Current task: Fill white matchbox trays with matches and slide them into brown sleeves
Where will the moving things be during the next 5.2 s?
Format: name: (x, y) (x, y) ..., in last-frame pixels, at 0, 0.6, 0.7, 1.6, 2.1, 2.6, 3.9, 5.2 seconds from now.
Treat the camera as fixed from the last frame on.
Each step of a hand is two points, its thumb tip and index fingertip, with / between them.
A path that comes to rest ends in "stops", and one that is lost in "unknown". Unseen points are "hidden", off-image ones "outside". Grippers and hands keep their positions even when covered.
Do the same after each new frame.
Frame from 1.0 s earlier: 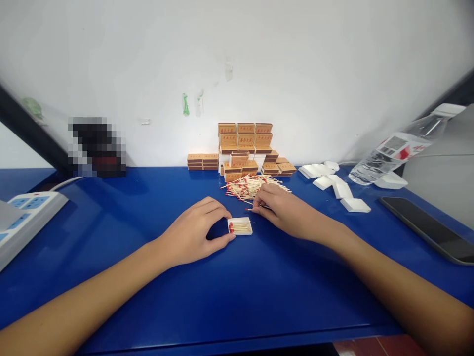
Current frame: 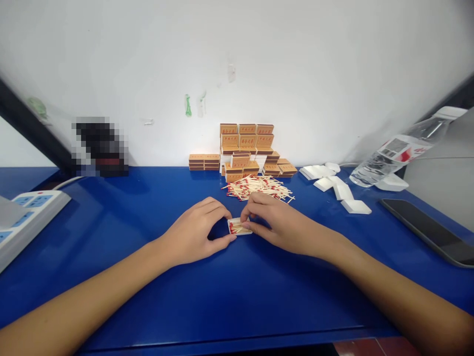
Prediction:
right hand: (247, 223)/(245, 227) (268, 203)/(274, 205) (266, 208)/(273, 209) (249, 217)/(249, 221) (260, 203)/(263, 209) (284, 210)/(289, 212) (257, 204)/(260, 210) (273, 201)/(281, 207)

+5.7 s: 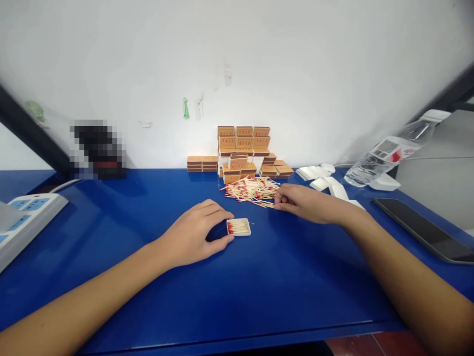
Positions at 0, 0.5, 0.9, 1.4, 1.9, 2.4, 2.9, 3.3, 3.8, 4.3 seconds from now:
right hand: (275, 204)/(280, 209) (270, 204)/(275, 208) (269, 204)/(275, 210) (244, 223)/(246, 226) (245, 220)/(245, 224) (250, 210)/(250, 215) (252, 211)/(257, 215) (259, 200)/(261, 202) (247, 214)/(249, 219) (273, 198)/(275, 201)

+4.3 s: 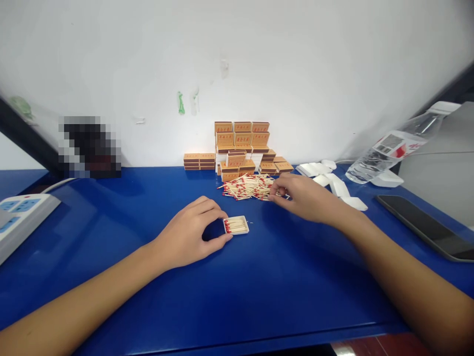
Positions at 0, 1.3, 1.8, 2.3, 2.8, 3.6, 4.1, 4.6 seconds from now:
right hand: (272, 196)/(275, 199) (275, 194)/(275, 197) (270, 198)/(275, 204) (265, 203)/(269, 208) (241, 222)/(243, 227) (253, 211)/(255, 217) (257, 210)/(264, 214) (245, 208)/(241, 213)

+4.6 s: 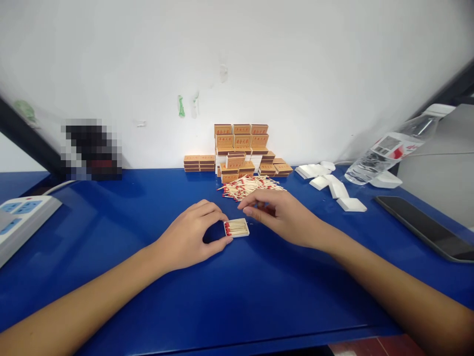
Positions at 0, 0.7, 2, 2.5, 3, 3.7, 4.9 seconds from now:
left hand: (231, 237)/(231, 224) (230, 235)/(230, 224) (229, 234)/(230, 222) (231, 235)/(231, 222) (230, 236)/(230, 225) (231, 232)/(230, 220) (226, 220)/(225, 203)
right hand: (245, 209)/(241, 214) (240, 224)/(240, 227) (280, 205)/(285, 208) (246, 226)/(248, 229) (246, 231)/(244, 235) (299, 163)/(300, 169) (238, 213)/(249, 221)

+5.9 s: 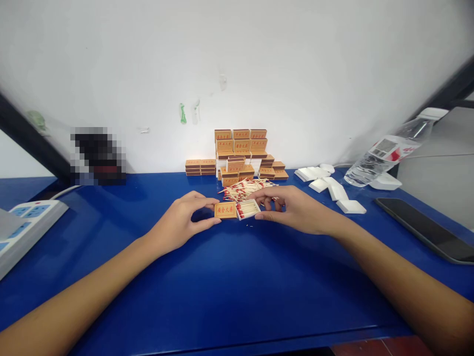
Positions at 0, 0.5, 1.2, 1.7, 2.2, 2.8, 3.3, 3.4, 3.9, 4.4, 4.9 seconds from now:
brown matchbox sleeve: (226, 210) (227, 209) (233, 215) (227, 208) (195, 168) (196, 160) (192, 163) stops
white matchbox tray: (318, 185) (318, 185) (318, 185) (318, 185) (318, 185) (318, 185) (318, 185) (318, 185) (317, 185) (251, 223) (244, 230)
left hand: (219, 220)/(221, 204) (219, 220)/(220, 204) (227, 226)/(226, 210) (224, 222)/(221, 206) (192, 172)/(191, 167) (202, 160)/(201, 154) (203, 180)/(199, 183) (203, 191)/(202, 193) (204, 205)/(205, 205) (225, 224)/(225, 207) (240, 243)/(242, 220)
right hand: (255, 216)/(246, 201) (256, 213)/(250, 202) (246, 224)/(238, 212) (240, 234)/(228, 206) (252, 212)/(249, 208) (255, 207)/(251, 208) (277, 185)/(277, 191) (290, 176)/(289, 180) (316, 188)/(321, 191) (269, 227)/(267, 233) (263, 199)/(259, 202)

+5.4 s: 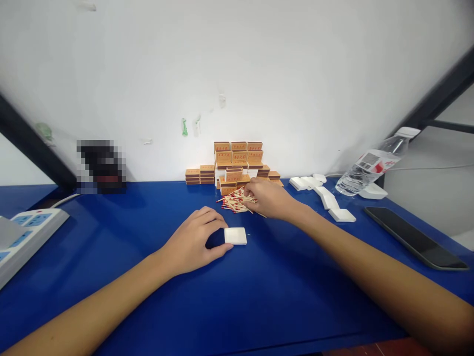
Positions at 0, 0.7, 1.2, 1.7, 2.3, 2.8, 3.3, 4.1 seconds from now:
bunch of red-tipped matches: hidden (247, 199) (242, 213) (234, 234) (233, 233) (235, 236) (233, 239) (235, 241)
right hand: (247, 200)/(248, 198) (250, 199)/(253, 200) (245, 215)/(250, 216) (245, 225)/(246, 226) (244, 233)/(244, 238) (243, 233)/(245, 239) (237, 236)/(243, 240) (253, 212)/(256, 211)

